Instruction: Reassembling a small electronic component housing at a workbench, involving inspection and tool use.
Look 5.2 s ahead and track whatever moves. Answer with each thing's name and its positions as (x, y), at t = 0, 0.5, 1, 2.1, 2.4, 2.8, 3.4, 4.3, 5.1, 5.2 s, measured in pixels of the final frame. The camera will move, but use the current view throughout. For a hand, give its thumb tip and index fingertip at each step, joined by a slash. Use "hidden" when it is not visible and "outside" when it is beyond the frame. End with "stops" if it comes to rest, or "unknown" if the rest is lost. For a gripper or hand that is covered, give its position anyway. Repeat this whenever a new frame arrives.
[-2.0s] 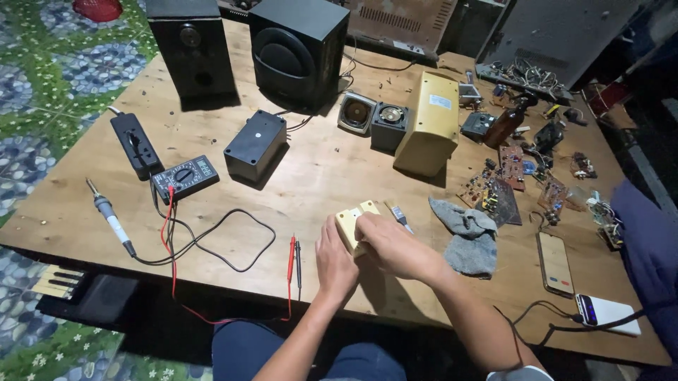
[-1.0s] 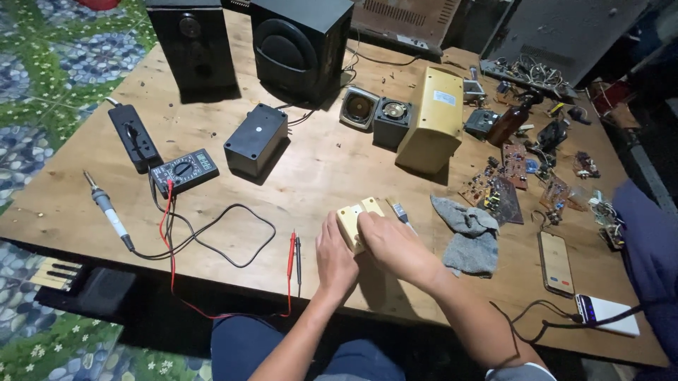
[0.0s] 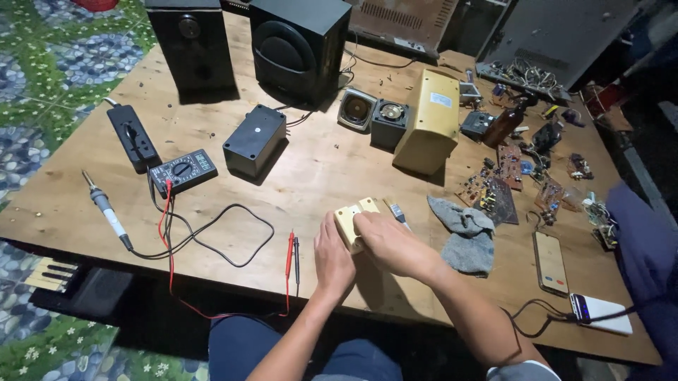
left hand: (352, 243)/(331, 214) (348, 248)/(331, 212) (341, 250)/(330, 213) (343, 252)/(331, 213) (346, 254)/(332, 212) (352, 247)/(332, 212) (342, 250)/(331, 213) stops

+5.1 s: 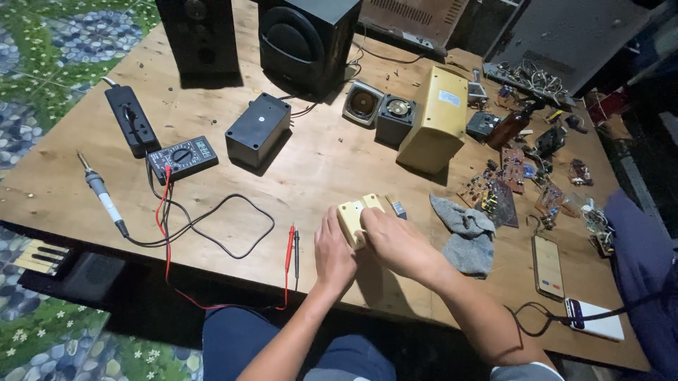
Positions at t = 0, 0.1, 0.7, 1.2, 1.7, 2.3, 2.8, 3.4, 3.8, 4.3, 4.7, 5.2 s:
left hand: (347, 251)/(334, 208) (345, 249)/(333, 207) (344, 249)/(332, 207) (343, 249)/(334, 208) (346, 249)/(335, 207) (348, 246)/(330, 208) (348, 247)/(333, 210) (353, 242)/(332, 209) (357, 240)/(330, 209) (360, 236)/(331, 211) (355, 241)/(330, 210) (357, 244)/(330, 211)
right hand: (370, 235)/(367, 231) (371, 238)/(365, 231) (370, 241)/(368, 234) (371, 241)/(369, 236) (370, 243)/(367, 233) (361, 232)/(367, 224) (361, 233)/(366, 225) (363, 244)/(369, 238) (362, 239)/(367, 236) (347, 226)/(375, 247) (366, 210)/(360, 242) (365, 209)/(368, 239)

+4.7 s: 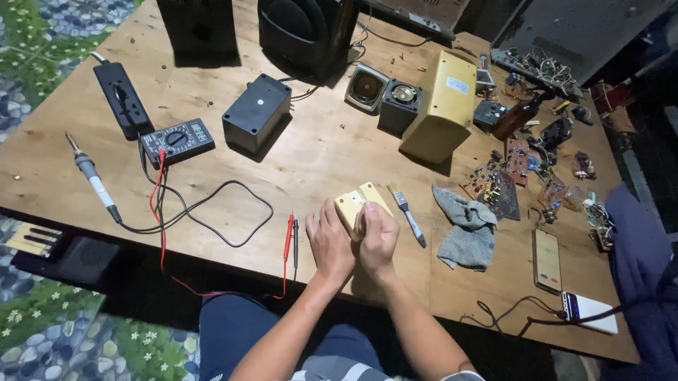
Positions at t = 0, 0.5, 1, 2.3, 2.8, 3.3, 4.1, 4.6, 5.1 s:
right hand: (369, 202)/(363, 234) (368, 200)/(370, 230) (370, 201)/(361, 215) (371, 194)/(372, 226) stops

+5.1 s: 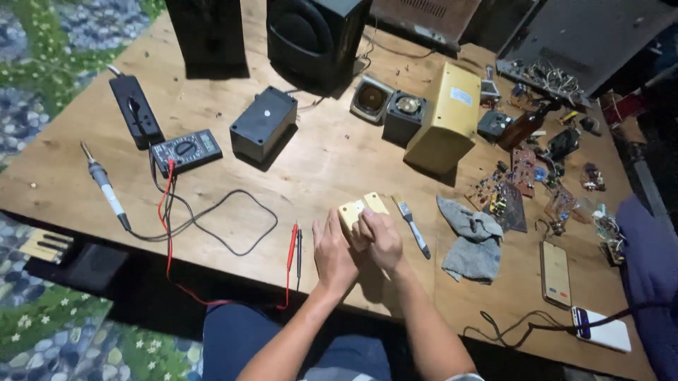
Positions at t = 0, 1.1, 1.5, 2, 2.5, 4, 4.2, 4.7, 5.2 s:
left hand: (363, 233)/(334, 210) (348, 241)/(336, 209) (351, 241)/(335, 210) (353, 247)/(335, 209) (347, 245)/(335, 210) (349, 249)/(335, 208) (357, 250)/(336, 209) (351, 248)/(335, 209) (378, 253)/(337, 204)
right hand: (369, 209)/(373, 240) (361, 232)/(371, 230) (369, 241)/(370, 238) (363, 239)/(371, 226) (372, 243)/(369, 236) (370, 244)/(368, 233) (366, 235)/(374, 226) (369, 242)/(368, 232) (346, 242)/(381, 199)

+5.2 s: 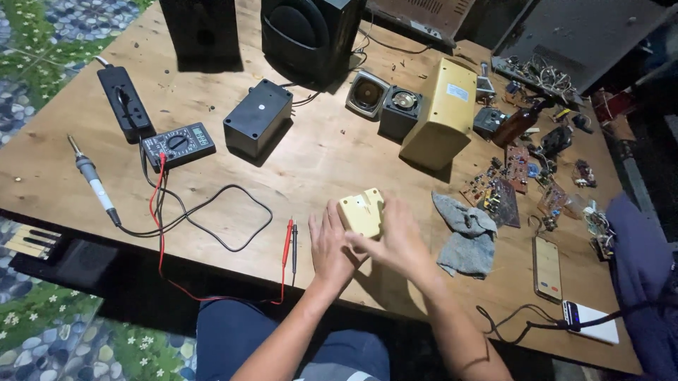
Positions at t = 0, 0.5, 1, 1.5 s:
small cream speaker housing: (361, 214) (371, 217) (371, 216) (378, 211)
left hand: (375, 249)/(334, 200) (363, 241)/(344, 209) (362, 242)/(342, 209) (355, 256)/(344, 208)
right hand: (343, 238)/(378, 195) (364, 239)/(393, 200) (371, 238)/(393, 198) (382, 231)/(398, 195)

